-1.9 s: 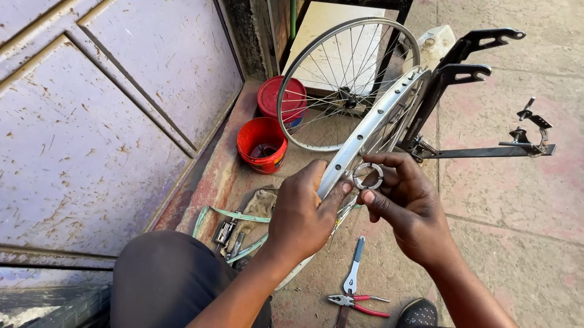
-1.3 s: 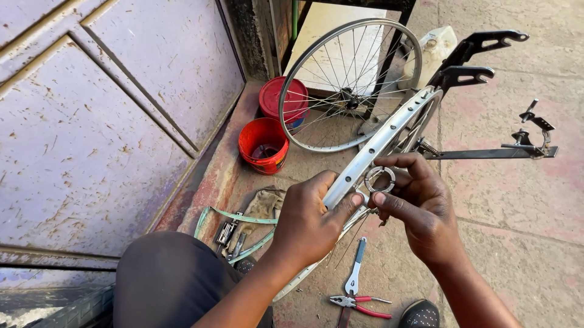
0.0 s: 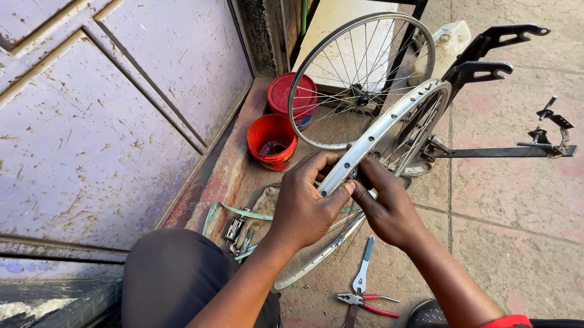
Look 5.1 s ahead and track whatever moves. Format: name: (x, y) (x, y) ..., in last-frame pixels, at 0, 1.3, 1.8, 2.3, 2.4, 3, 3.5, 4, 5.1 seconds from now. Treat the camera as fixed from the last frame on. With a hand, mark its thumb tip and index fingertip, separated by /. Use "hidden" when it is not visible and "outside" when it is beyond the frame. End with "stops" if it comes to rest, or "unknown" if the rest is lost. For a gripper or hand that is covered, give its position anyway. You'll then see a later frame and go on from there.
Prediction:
silver bicycle wheel with bare drilled rim: (376, 162) (403, 168) (394, 165) stops
round metal spoke wrench: (353, 174) hidden (369, 178) (384, 173) (384, 175) (384, 189) (382, 184) (381, 185) hidden
left hand: (350, 185)/(347, 168) (373, 193)/(365, 163) (372, 195)/(364, 163) (380, 195)/(370, 160) (380, 194)/(371, 161) (384, 200)/(375, 164) (385, 197)/(379, 167) (386, 195)/(378, 161) (390, 202)/(380, 160)
right hand: (346, 178)/(340, 169) (373, 177)/(360, 164) (383, 179)/(363, 171) (396, 180)/(371, 182) (386, 183)/(368, 165) (400, 177)/(384, 175) (399, 182)/(381, 176) (393, 192)/(374, 158) (390, 178)/(385, 171)

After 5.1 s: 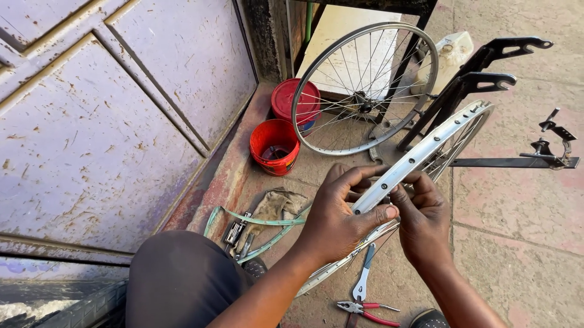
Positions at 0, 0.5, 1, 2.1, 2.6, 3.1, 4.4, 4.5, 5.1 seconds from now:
silver bicycle wheel with bare drilled rim: (403, 176) (400, 175) (405, 175) (401, 174) (404, 176) (398, 176) (396, 172) (397, 172) (416, 180)
left hand: (397, 211)/(387, 169) (391, 208)/(384, 175) (397, 210)/(386, 173) (392, 209)/(386, 176) (396, 216)/(388, 179) (391, 214)/(386, 176) (389, 210)/(383, 173) (394, 211)/(386, 176) (391, 216)/(382, 203)
right hand: (396, 186)/(391, 179) (383, 208)/(376, 176) (402, 186)/(390, 185) (389, 201)/(381, 183) (399, 189)/(399, 185) (400, 198)/(382, 186) (388, 207)/(379, 195) (394, 210)/(386, 208) (396, 217)/(373, 192)

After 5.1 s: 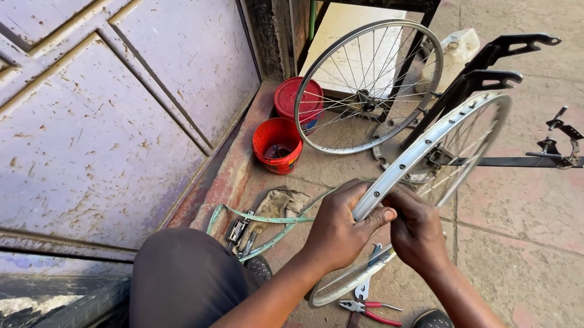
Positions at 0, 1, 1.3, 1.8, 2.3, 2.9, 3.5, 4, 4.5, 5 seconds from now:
silver bicycle wheel with bare drilled rim: (418, 179) (402, 175) (405, 175) (406, 178) (406, 178) (409, 179) (406, 176) (407, 177) (406, 177) (385, 176)
left hand: (392, 215)/(383, 202) (394, 214)/(388, 173) (392, 215)/(385, 174) (395, 219)/(391, 183) (395, 215)/(385, 187) (397, 217)/(379, 188) (396, 213)/(377, 185) (397, 216)/(379, 189) (396, 214)/(378, 188) (364, 190)/(358, 174)
right hand: (397, 216)/(375, 190) (388, 203)/(376, 182) (389, 203)/(377, 186) (393, 203)/(379, 195) (390, 200)/(374, 188) (395, 201)/(380, 194) (390, 211)/(379, 182) (393, 216)/(378, 182) (395, 200)/(376, 189) (380, 221)/(380, 194)

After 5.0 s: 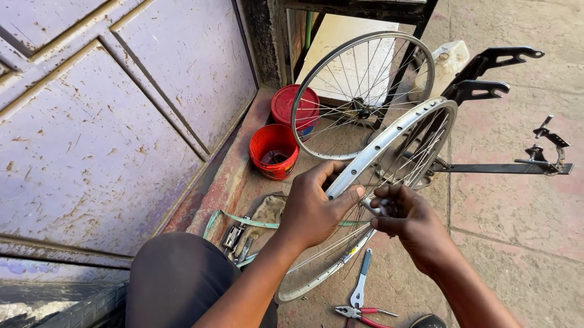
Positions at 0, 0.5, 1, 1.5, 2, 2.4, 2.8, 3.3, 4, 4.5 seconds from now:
silver bicycle wheel with bare drilled rim: (379, 179) (380, 176) (382, 177) (391, 175) (398, 176) (396, 174) (393, 174) (396, 175) (395, 176) (384, 175)
round metal spoke wrench: (375, 205) (381, 196) (379, 194) (363, 187) (367, 183) (369, 182) (366, 179) (365, 181) (371, 186) (363, 183)
left hand: (358, 192)/(353, 176) (354, 194)/(354, 175) (358, 195)/(358, 176) (357, 191)/(357, 176) (362, 192)/(362, 172) (368, 190)/(365, 168) (370, 190)/(363, 168) (370, 195)/(364, 166) (381, 199)/(374, 170) (370, 196)/(364, 166)
right hand: (375, 223)/(374, 196) (365, 215)/(376, 180) (364, 214)/(369, 178) (362, 194)/(352, 175) (380, 185)/(357, 188) (377, 187)/(358, 183) (374, 183)/(360, 172) (377, 186)/(358, 174) (381, 177)/(384, 174) (373, 187)/(362, 173)

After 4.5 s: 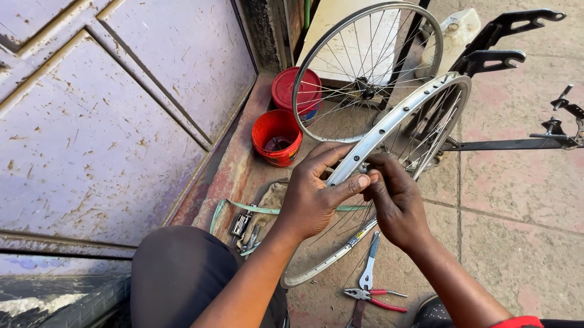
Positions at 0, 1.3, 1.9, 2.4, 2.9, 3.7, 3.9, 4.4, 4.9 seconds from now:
silver bicycle wheel with bare drilled rim: (385, 159) (400, 159) (405, 163) (400, 160) (399, 160) (394, 157) (398, 158) (399, 156) (395, 159)
round metal spoke wrench: (364, 168) (375, 173) (372, 167) (370, 165) (368, 164) (370, 162) (374, 164) (375, 171) (380, 173)
left hand: (370, 181)/(363, 150) (367, 175)/(362, 144) (363, 174)/(362, 160) (359, 170)/(359, 156) (355, 170)/(357, 157) (357, 169)/(360, 153) (361, 169)/(364, 152) (370, 173)/(374, 155) (368, 173)/(370, 156)
right hand: (375, 172)/(363, 157) (381, 165)/(371, 156) (380, 174)/(361, 160) (382, 174)/(362, 165) (379, 171)/(362, 160) (383, 170)/(360, 166) (386, 165)/(364, 169) (371, 181)/(374, 148) (369, 178)/(360, 157)

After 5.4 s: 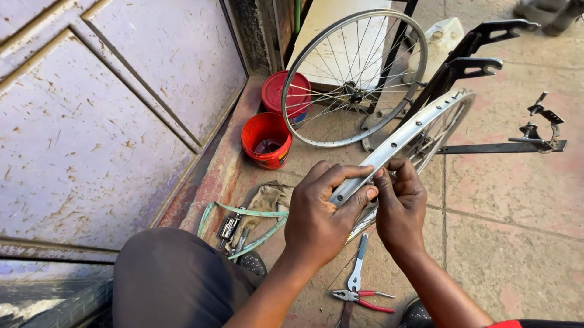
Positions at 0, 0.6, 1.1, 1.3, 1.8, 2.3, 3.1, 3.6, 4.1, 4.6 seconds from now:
silver bicycle wheel with bare drilled rim: (389, 166) (377, 162) (385, 164) (383, 160) (382, 160) (376, 162) (378, 163) (379, 161) stops
round metal spoke wrench: (374, 178) (361, 175) (373, 183) (369, 175) (377, 195) (360, 182) (369, 172) (371, 176) (368, 179) (371, 173)
left hand: (369, 190)/(370, 171) (363, 182)/(357, 165) (369, 187)/(365, 168) (368, 184)/(363, 164) (367, 184)/(366, 158) (361, 193)/(358, 156) (351, 197)/(357, 149) (362, 194)/(348, 141) (362, 187)/(356, 150) (362, 182)/(364, 159)
right hand: (383, 169)/(377, 170) (368, 184)/(350, 160) (388, 171)/(372, 168) (372, 181)/(364, 158) (374, 168)/(378, 167) (359, 196)/(361, 161) (381, 170)/(365, 173) (382, 172)/(364, 167) (372, 167)/(360, 171) (386, 168)/(368, 183)

